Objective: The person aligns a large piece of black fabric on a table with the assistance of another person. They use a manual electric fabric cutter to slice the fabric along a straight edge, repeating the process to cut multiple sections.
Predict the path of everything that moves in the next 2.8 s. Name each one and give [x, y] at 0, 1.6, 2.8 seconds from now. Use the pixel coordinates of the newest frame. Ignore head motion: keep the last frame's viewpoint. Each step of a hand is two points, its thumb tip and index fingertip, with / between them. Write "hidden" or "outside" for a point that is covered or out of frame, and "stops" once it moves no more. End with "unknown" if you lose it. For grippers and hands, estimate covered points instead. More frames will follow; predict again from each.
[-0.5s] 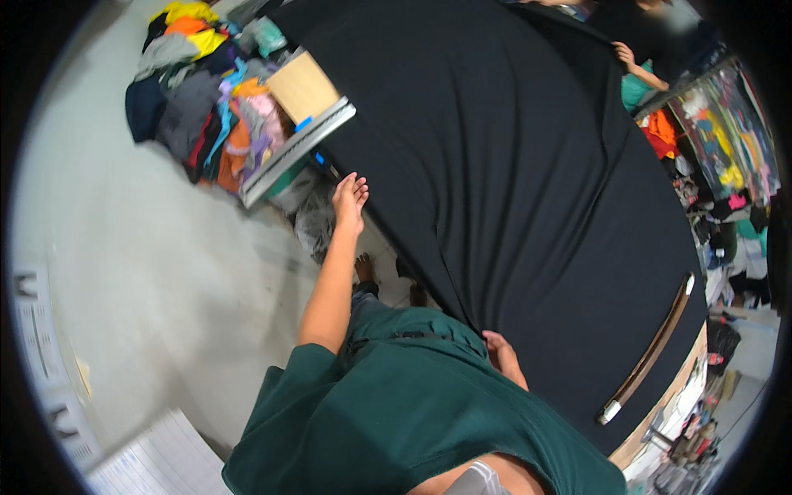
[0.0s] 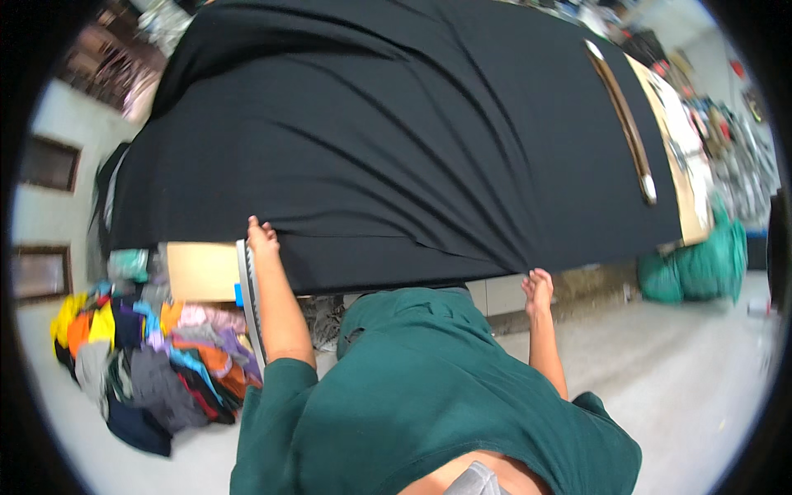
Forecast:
large black fabric sheet: [384, 148] [362, 190] [380, 183]
left hand: [245, 219]/[251, 224] [215, 298]/[232, 299] [250, 257]/[235, 248]
right hand: [529, 271]/[533, 266] [511, 270]/[513, 266] [483, 268]/[493, 272]

